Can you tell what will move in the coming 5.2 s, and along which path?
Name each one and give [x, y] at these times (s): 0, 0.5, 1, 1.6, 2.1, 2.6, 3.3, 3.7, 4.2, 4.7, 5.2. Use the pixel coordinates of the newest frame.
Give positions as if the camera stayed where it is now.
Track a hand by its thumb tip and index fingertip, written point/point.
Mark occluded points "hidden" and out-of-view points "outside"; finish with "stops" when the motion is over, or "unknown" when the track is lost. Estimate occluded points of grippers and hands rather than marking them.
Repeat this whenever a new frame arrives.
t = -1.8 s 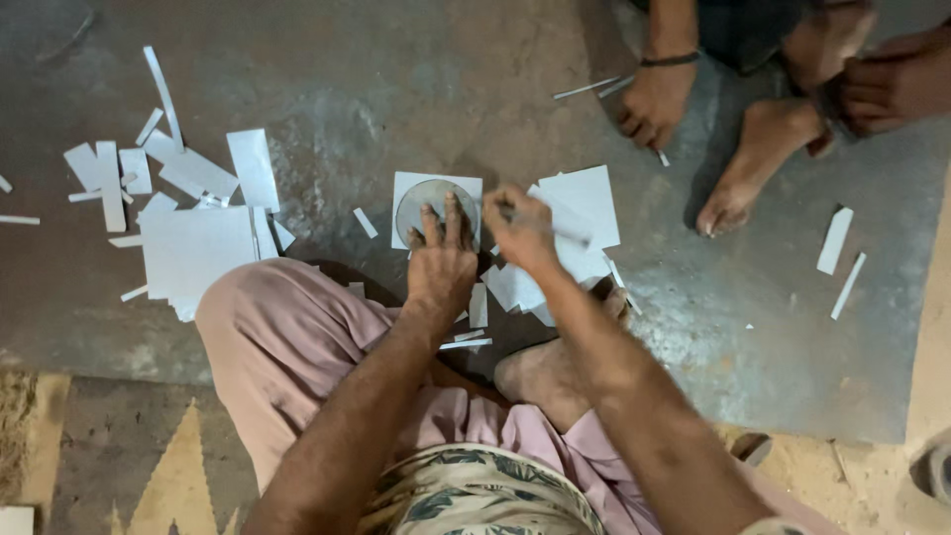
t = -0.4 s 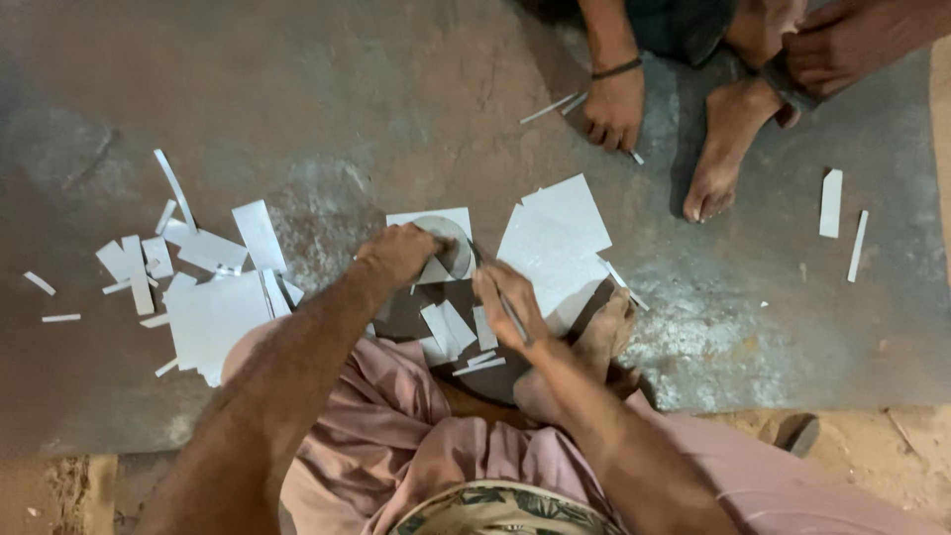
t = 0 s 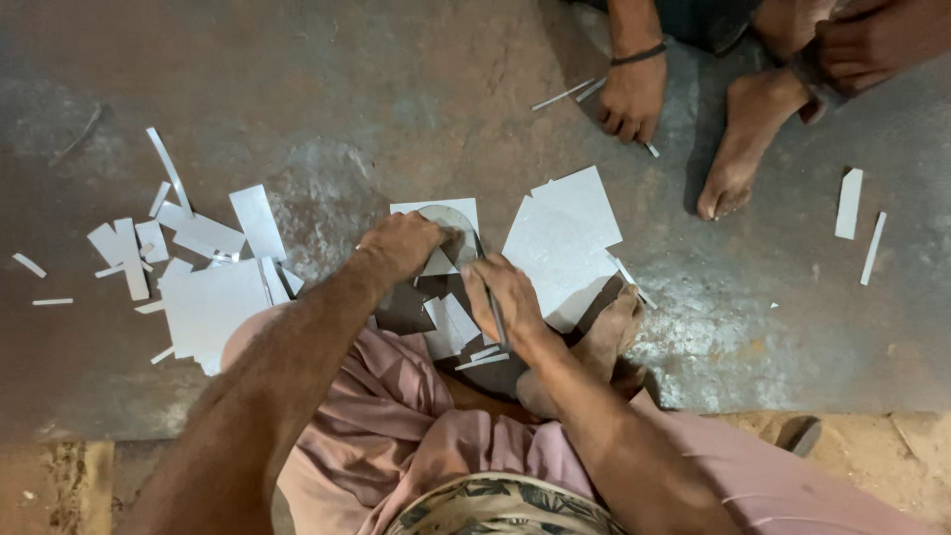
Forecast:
metal scribing rod: [492, 297] [463, 315] [503, 350] [427, 342] [623, 285] [440, 173] [389, 206] [519, 196] [556, 268] [528, 232] [521, 229]
left hand: [422, 251]/[443, 242] [421, 240]/[455, 232] [415, 247]/[458, 233] [424, 243]/[456, 235] [454, 265]/[457, 241] [470, 276]/[461, 241] [474, 289]/[462, 248] [465, 277]/[458, 236] [454, 289]/[454, 227] [456, 290]/[459, 237] [457, 288]/[458, 239]
right hand: [469, 271]/[476, 282] [437, 305]/[449, 309] [470, 320]/[483, 331] [402, 331]/[415, 334] [568, 224]/[577, 203] [379, 244]/[370, 234] [390, 248]/[394, 247] [467, 203]/[468, 200] [497, 249]/[490, 245] [480, 219]/[475, 218] [481, 215]/[478, 213]

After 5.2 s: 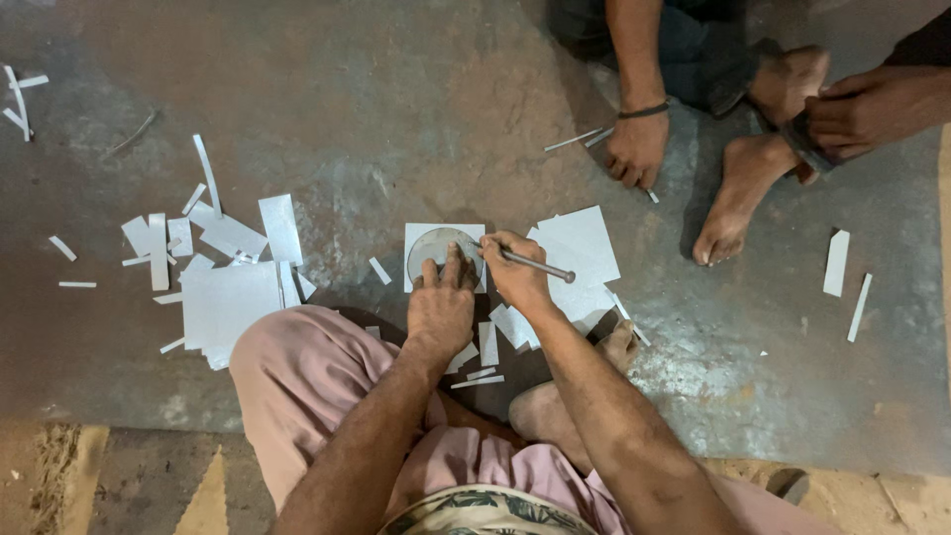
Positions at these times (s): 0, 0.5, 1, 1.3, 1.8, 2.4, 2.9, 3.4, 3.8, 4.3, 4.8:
metal scribing rod: [525, 260] [526, 260] [517, 242] [524, 252] [484, 222] [476, 225] [455, 219] [470, 227] [419, 233] [472, 194] [518, 345]
right hand: [488, 243]/[485, 242] [485, 244]/[485, 246] [481, 235]/[484, 239] [481, 241]/[484, 242] [439, 235]/[441, 234] [436, 239]/[439, 234] [431, 240]/[434, 236] [432, 239]/[436, 237] [415, 279]/[413, 273] [434, 228]/[434, 225] [490, 315]/[488, 304]

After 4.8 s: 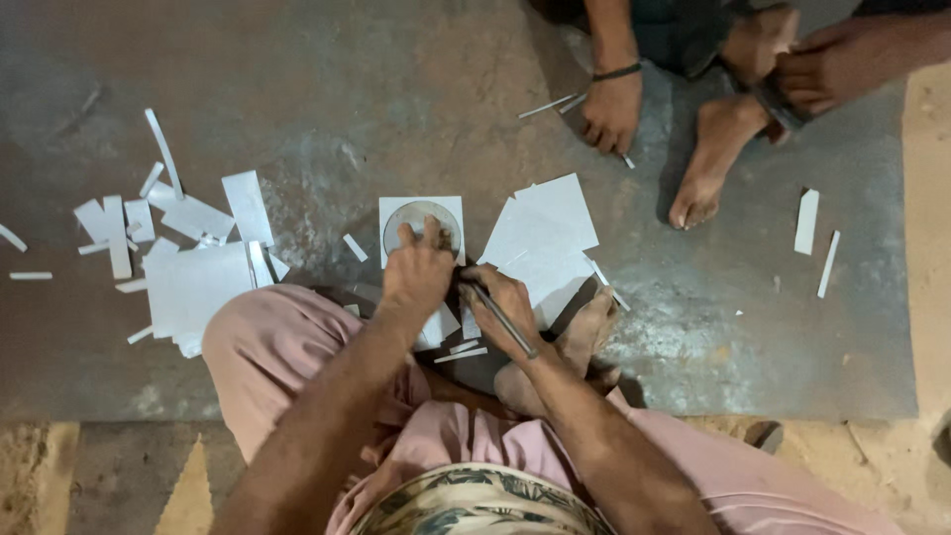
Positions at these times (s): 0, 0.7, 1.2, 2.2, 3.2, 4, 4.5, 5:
round notched metal template: [422, 230] [428, 233] [429, 232] [425, 261] [443, 245] [513, 319] [534, 247] [460, 295]
metal scribing rod: [499, 315] [447, 307] [479, 360] [577, 300] [581, 223] [591, 310] [606, 207] [522, 257]
rectangular silver sheet: [422, 232] [422, 232] [422, 232] [428, 265] [443, 233] [512, 290] [537, 254] [537, 254]
rectangular silver sheet: [199, 288] [199, 288] [199, 288] [199, 288] [199, 288] [191, 270] [125, 262] [462, 296]
left hand: [434, 269]/[433, 253] [418, 242]/[443, 236] [414, 239]/[442, 236] [406, 290]/[395, 231] [422, 258]/[414, 265] [225, 293]/[118, 265] [84, 259]/[88, 229] [413, 294]/[421, 260]
right hand: [469, 287]/[467, 276] [424, 298]/[432, 296] [449, 327]/[445, 327] [547, 251]/[543, 222] [558, 232]/[560, 241] [536, 347]/[525, 330] [585, 237]/[587, 223] [503, 289]/[519, 255]

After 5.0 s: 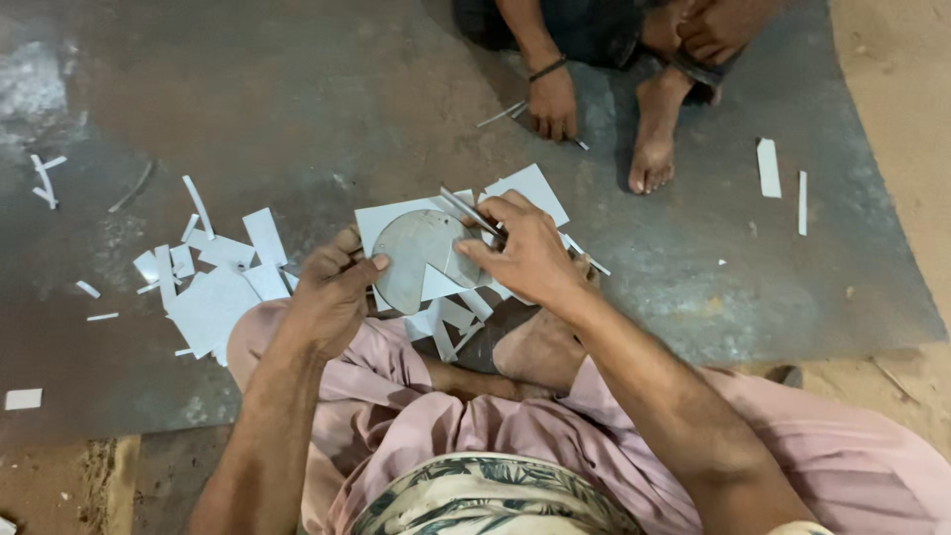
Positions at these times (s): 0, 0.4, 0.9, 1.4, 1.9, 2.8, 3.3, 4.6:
round notched metal template: [428, 257] [438, 244] [418, 249] stops
metal scribing rod: [475, 217] [475, 220] [440, 233] [442, 231] [435, 235] [446, 210] [474, 182] [466, 205]
left hand: [386, 258]/[391, 233] [423, 295]/[397, 223] [398, 288]/[384, 243] [402, 283]/[383, 240] [395, 285]/[377, 244] [422, 294]/[423, 259] [448, 271]/[439, 244] [444, 281]/[434, 248]
right hand: [464, 246]/[474, 216] [470, 251]/[468, 206] [445, 278]/[436, 221] [444, 277]/[437, 221] [438, 276]/[429, 217] [445, 210]/[461, 207] [437, 187]/[436, 187] [427, 213]/[428, 212]

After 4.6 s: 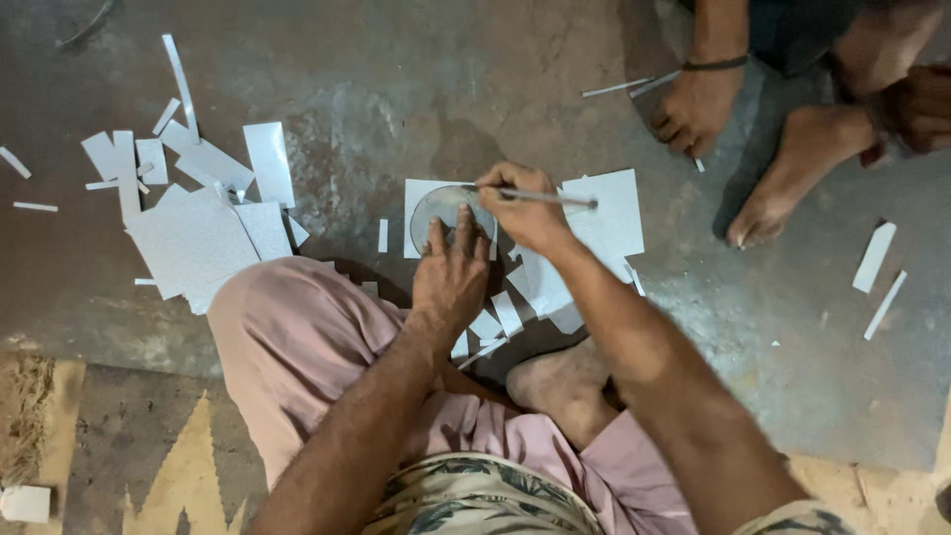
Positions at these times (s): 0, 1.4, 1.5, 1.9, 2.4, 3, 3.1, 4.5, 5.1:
metal scribing rod: [532, 195] [511, 357] [492, 360] [434, 319] [510, 309] [424, 201] [419, 199] [553, 239] [539, 231]
left hand: [476, 270]/[475, 227] [460, 232]/[464, 226] [465, 233]/[461, 221] [458, 237]/[454, 223] [469, 253]/[467, 241] [486, 275]/[484, 257] [487, 280]/[483, 261] [464, 277]/[476, 221] [471, 269]/[473, 230]
right hand: [482, 189]/[482, 186] [483, 323]/[487, 332] [465, 322]/[468, 327] [418, 317]/[420, 312] [490, 301]/[485, 298] [423, 244]/[416, 240] [422, 242]/[418, 241] [506, 211]/[501, 207] [496, 205]/[499, 205]

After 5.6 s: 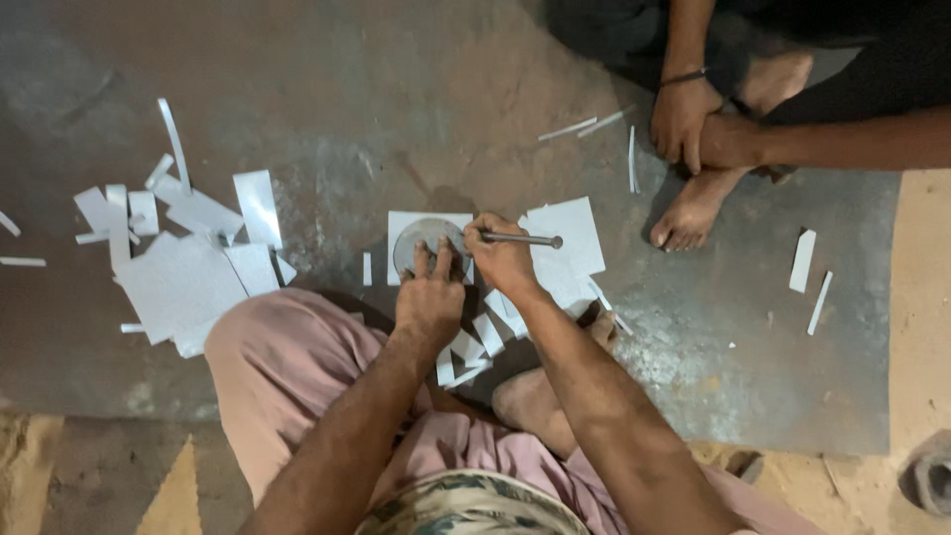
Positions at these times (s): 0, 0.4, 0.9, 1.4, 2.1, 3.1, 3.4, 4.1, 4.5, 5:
round notched metal template: [431, 248] [430, 249] [426, 251] [425, 252] [429, 258] [436, 252] [511, 251] [569, 231] [466, 310] [461, 298]
metal scribing rod: [514, 238] [486, 221] [463, 222] [454, 208] [439, 193] [487, 233] [535, 211] [627, 205] [525, 273] [494, 273]
rectangular silver sheet: [431, 248] [431, 248] [431, 248] [431, 248] [431, 248] [433, 253] [493, 244] [542, 280] stops
rectangular silver sheet: [180, 287] [180, 287] [180, 287] [180, 287] [180, 287] [180, 287] [180, 287] [132, 252] [458, 336] [465, 307]
left hand: [453, 295]/[453, 256] [457, 295]/[457, 264] [461, 298]/[458, 265] [458, 300]/[460, 257] [457, 304]/[455, 262] [406, 287]/[407, 254] [292, 240]/[269, 205] [88, 245]/[91, 243] [404, 311]/[411, 286] [430, 335]/[400, 250]
right hand: [469, 229]/[470, 231] [431, 224]/[430, 225] [418, 228]/[421, 224] [408, 230]/[408, 230] [410, 230]/[408, 228] [459, 258]/[468, 262] [520, 259]/[529, 242] [604, 255]/[606, 240] [512, 318]/[520, 309] [495, 303]/[503, 274]

